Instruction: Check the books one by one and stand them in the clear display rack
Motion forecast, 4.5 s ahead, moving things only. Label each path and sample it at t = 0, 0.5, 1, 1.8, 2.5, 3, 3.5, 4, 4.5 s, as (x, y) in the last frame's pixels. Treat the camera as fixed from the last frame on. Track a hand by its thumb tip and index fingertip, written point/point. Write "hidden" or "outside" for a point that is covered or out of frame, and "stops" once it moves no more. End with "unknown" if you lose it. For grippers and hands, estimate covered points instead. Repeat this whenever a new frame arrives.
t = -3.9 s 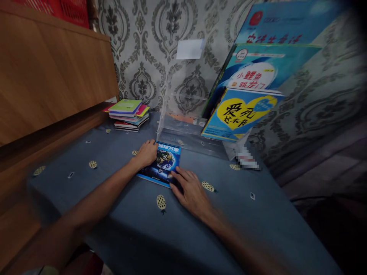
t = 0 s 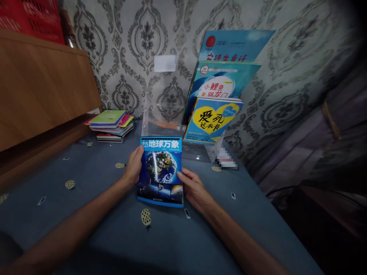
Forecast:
blue Earth book with black back cover: (161, 170) (163, 172) (161, 174) (162, 179) (152, 188) (146, 186) (142, 179) stops
right hand: (176, 173)/(171, 171) (179, 165)/(173, 168) (177, 165)/(170, 168) (179, 164)/(173, 166) (174, 175)/(176, 169) (179, 173)/(177, 165) (180, 172)/(175, 166) (181, 171)/(177, 164) (173, 179)/(167, 176)

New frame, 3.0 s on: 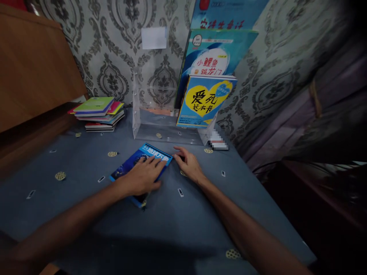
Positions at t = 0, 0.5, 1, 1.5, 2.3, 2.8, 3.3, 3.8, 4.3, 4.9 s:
blue Earth book with black back cover: (141, 171) (136, 165) (137, 165) (136, 164) (145, 168) stops
left hand: (160, 182)/(167, 164) (156, 174)/(153, 171) (156, 172)/(153, 171) (159, 173)/(154, 169) (141, 156)/(136, 154) (152, 197)/(163, 180) (151, 190)/(160, 184) (150, 189)/(161, 186) (154, 175)/(160, 171) (141, 153)/(144, 150)
right hand: (172, 156)/(170, 149) (174, 155)/(169, 150) (174, 154)/(170, 148) (167, 162)/(162, 160) (167, 162)/(164, 153) (164, 166)/(160, 159) (161, 172)/(159, 160) (161, 174)/(158, 159) (160, 175)/(159, 158) (151, 178)/(152, 161)

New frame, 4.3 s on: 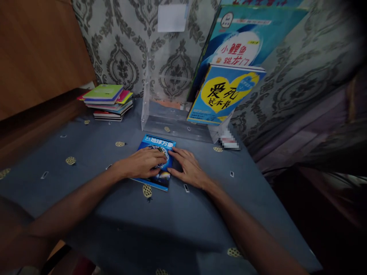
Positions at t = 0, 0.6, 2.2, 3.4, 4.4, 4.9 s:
blue Earth book with black back cover: (153, 160) (153, 160) (175, 148) (189, 142) (196, 141) (184, 174)
left hand: (161, 169)/(167, 165) (149, 145)/(152, 142) (167, 123)/(165, 126) (198, 136)/(204, 135) (207, 127)/(209, 124) (175, 151)/(176, 147)
right hand: (167, 169)/(166, 152) (158, 171)/(159, 154) (190, 132)/(182, 134) (198, 131)/(187, 129) (207, 129)/(215, 116) (198, 161)/(206, 151)

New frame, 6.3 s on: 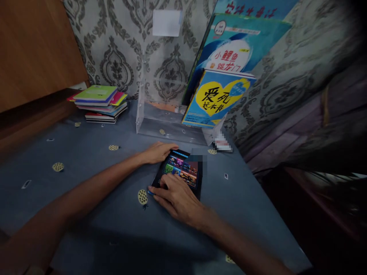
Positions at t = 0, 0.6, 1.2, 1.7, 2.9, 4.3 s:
blue Earth book with black back cover: (177, 177) (179, 177) (180, 178) (180, 178) (175, 166) (172, 166)
left hand: (169, 151)/(179, 148) (170, 152)/(180, 150) (172, 154)/(179, 148) (188, 219)/(201, 213) (154, 170)/(156, 166) (166, 179)/(175, 176)
right hand: (153, 198)/(147, 192) (197, 161)/(193, 158) (196, 163)/(195, 159) (196, 164)/(195, 159) (146, 153)/(145, 145) (186, 167)/(184, 157)

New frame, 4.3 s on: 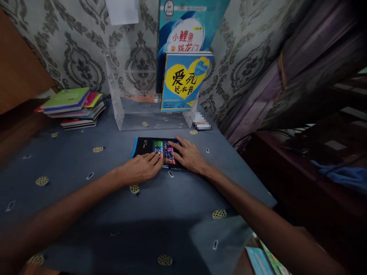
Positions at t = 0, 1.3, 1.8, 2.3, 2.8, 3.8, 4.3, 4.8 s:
blue Earth book with black back cover: (159, 154) (154, 163) (153, 164) (155, 154) (152, 154) (153, 157) (155, 156) (166, 139)
left hand: (154, 166)/(162, 162) (140, 159)/(143, 150) (139, 149)/(139, 139) (153, 145)/(151, 133) (152, 145)/(152, 136) (163, 147)/(161, 153) (160, 146)/(159, 149) (152, 131)/(149, 132)
right hand: (171, 152)/(168, 142) (155, 150)/(157, 138) (160, 155)/(162, 145) (163, 149)/(170, 133) (166, 144)/(166, 143) (175, 130)/(159, 140) (166, 145)/(163, 139) (184, 125)/(178, 116)

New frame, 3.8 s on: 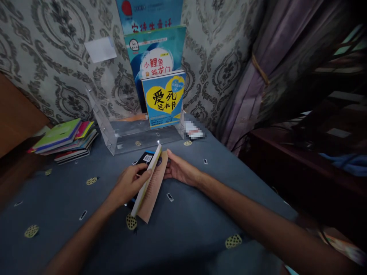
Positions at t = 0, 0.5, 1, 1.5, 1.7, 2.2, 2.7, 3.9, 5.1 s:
blue Earth book with black back cover: (147, 182) (148, 181) (155, 162) (157, 162) (156, 155) (162, 99) (165, 89) (168, 112) (167, 121)
left hand: (153, 171)/(154, 176) (151, 170)/(151, 172) (138, 157)/(138, 157) (142, 163)/(139, 155) (142, 160)/(137, 150) (144, 113)/(140, 104) (146, 102)/(142, 94) (153, 121)/(152, 115) (154, 128)/(150, 124)
right hand: (165, 149)/(151, 161) (158, 168)/(155, 160) (168, 147)/(162, 137) (171, 166)/(166, 159) (169, 161)/(165, 154) unknown

